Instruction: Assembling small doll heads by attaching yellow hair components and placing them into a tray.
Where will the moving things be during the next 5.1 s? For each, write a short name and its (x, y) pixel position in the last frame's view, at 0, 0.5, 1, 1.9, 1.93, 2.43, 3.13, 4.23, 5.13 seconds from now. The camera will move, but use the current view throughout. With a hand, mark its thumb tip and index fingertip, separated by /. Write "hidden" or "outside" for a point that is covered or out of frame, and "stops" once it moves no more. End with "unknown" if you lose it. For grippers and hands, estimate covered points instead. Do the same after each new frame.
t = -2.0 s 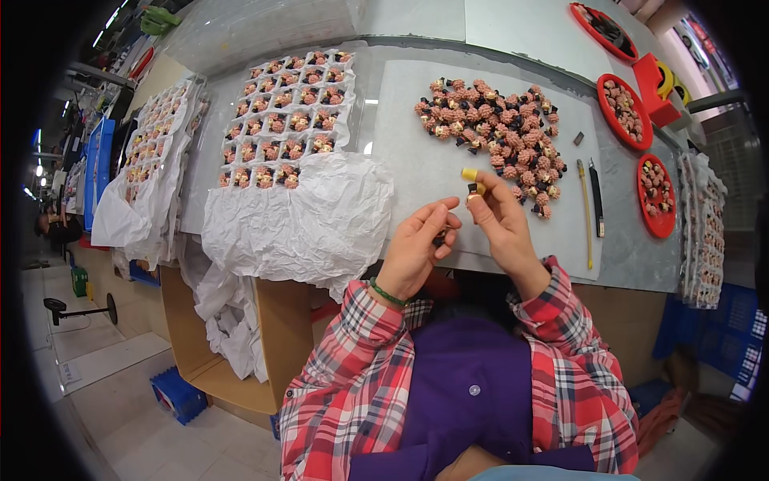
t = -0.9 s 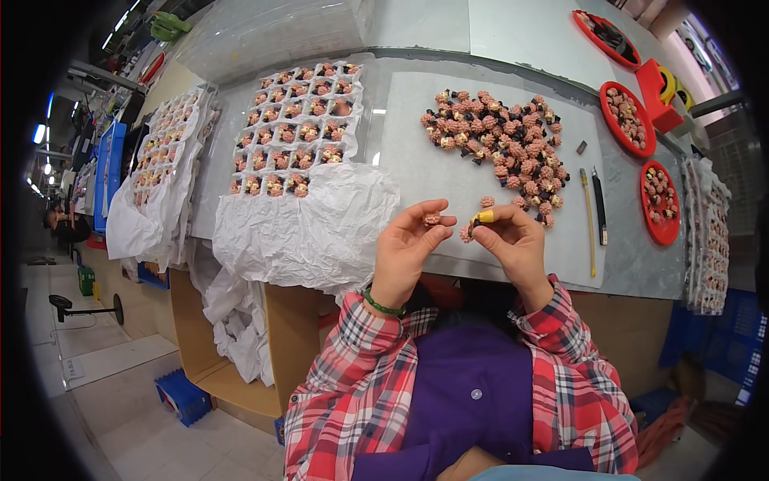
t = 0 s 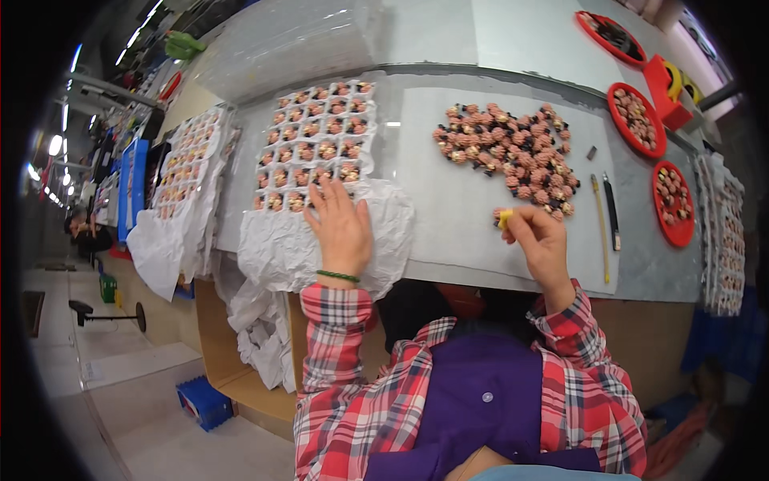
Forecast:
pink-haired doll figure: (385, 219) (363, 209) (345, 201) stops
pink-haired doll figure: (501, 224) (502, 215) (481, 245) (471, 240) (471, 242) (483, 234) (478, 236) (258, 220) (256, 225)
left hand: (364, 206)/(336, 182) (376, 208)/(337, 181) (464, 238)/(468, 230) (455, 227)/(467, 218) (457, 227)/(469, 219) (466, 225)/(480, 225) (464, 238)/(467, 216) (265, 226)/(252, 212) (403, 236)/(394, 208)
right hand: (513, 218)/(504, 219) (497, 229)/(507, 206) (481, 252)/(480, 232) (541, 187)/(549, 171) (543, 185)/(550, 169) (490, 245)/(489, 224) (487, 246)/(490, 227) (470, 235)/(464, 237) (530, 215)/(537, 194)

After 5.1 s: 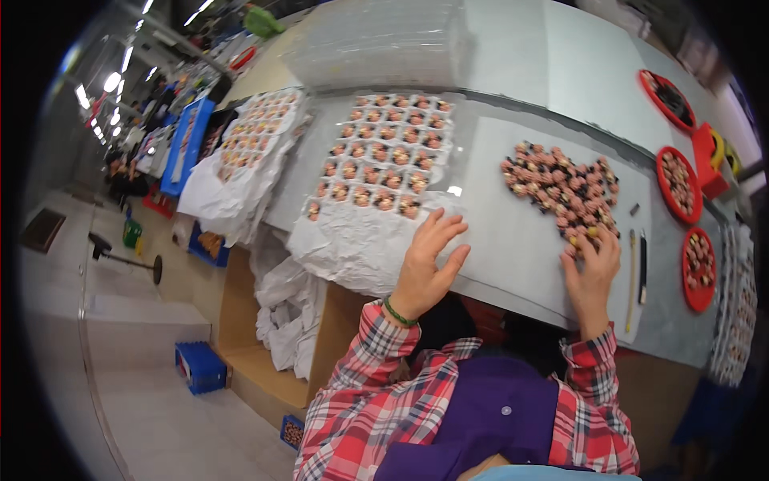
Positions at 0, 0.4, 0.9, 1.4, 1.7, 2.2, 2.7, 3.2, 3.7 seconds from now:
pink-haired doll figure: hidden (597, 274) (597, 274) (597, 274) (597, 274) (597, 267) (536, 278) (540, 270) (524, 279)
left hand: (462, 249)/(459, 223) (520, 266)/(525, 257) (514, 271)/(521, 258) (514, 272)/(524, 260) (509, 264)/(519, 254) (510, 257)/(522, 251) (525, 271)/(533, 269) (523, 273)/(529, 257) (520, 290)/(528, 263)
right hand: (572, 256)/(582, 238) (528, 280)/(538, 258) (530, 284)/(538, 265) (527, 290)/(541, 267) (537, 288)/(543, 274) (593, 276)/(598, 265) (535, 290)/(543, 277) (541, 285)/(552, 264) (535, 279)/(532, 274)

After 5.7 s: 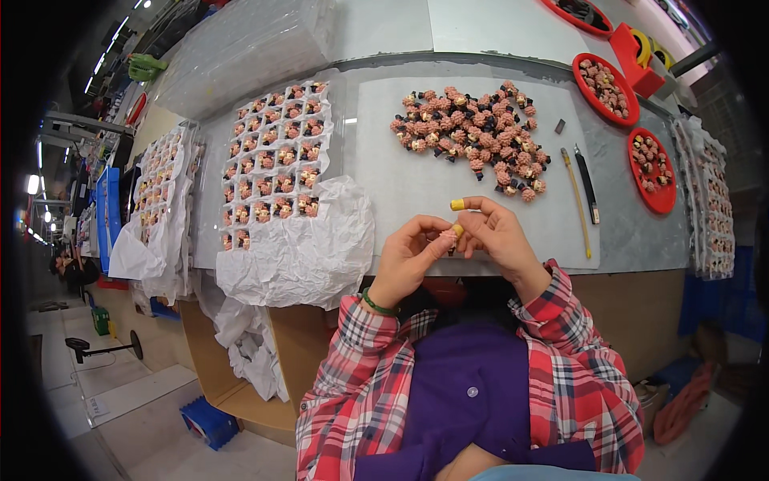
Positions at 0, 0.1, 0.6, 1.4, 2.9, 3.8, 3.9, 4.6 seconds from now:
pink-haired doll figure: (449, 238) (441, 235) (441, 226) (443, 219) (462, 216) (463, 222) (459, 218) (446, 221)
yellow-handled brush: (579, 203) (579, 203) (579, 203) (579, 203) (567, 217) (561, 200) (575, 193) (571, 190)
left hand: (448, 238)/(452, 226) (434, 231)/(434, 224) (426, 228)/(435, 213) (437, 227)/(437, 208) (457, 221)/(460, 202) (456, 227)/(459, 210) (450, 220)/(456, 205) (439, 212)/(450, 205)
right hand: (460, 221)/(454, 207) (451, 235)/(449, 216) (451, 239)/(453, 219) (524, 202)/(528, 187) (566, 183)/(559, 165) (523, 182)/(521, 178) (570, 177)/(569, 164) (517, 164)/(519, 148)

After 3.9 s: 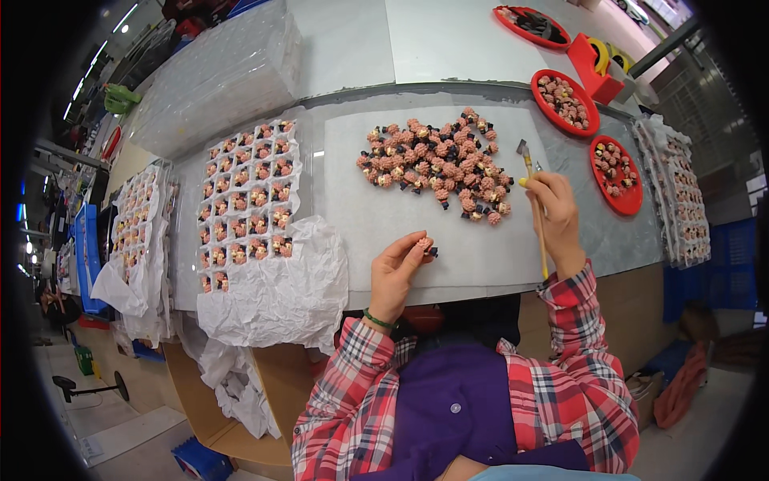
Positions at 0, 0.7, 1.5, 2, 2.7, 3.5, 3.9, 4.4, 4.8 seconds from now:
pink-haired doll figure: (428, 247) (415, 252) (398, 258) (406, 269) hidden hidden (238, 281) stops
pink-haired doll figure: hidden hidden (426, 252) (436, 250) (410, 267) hidden hidden (430, 217) (430, 217)
left hand: (419, 249)/(424, 234) (408, 243)/(418, 235) (415, 255)/(414, 245) (408, 255)/(411, 234) (415, 280)/(407, 245) (256, 277)/(226, 265) (292, 277)/(275, 257) (411, 263)/(417, 254) (411, 270)/(411, 247)
right hand: (532, 195)/(530, 183) (480, 188)/(481, 173) (430, 260)/(431, 229) (442, 255)/(442, 224) (424, 259)/(420, 259) (426, 256)/(426, 248) (457, 219)/(463, 199) (426, 272)/(421, 246) (429, 272)/(427, 247)

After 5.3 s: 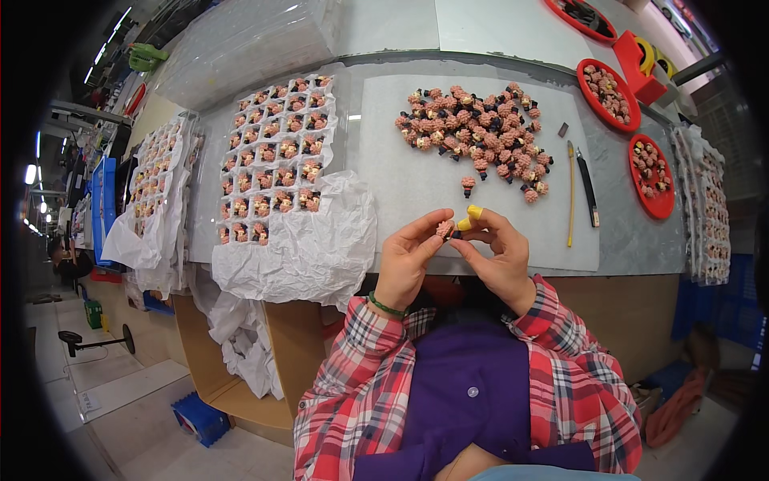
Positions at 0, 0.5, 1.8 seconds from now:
yellow-handled brush: (572, 194) (572, 194) (550, 218)
right hand: (457, 245)/(470, 211) (468, 207)/(476, 181) (505, 224)/(491, 221)

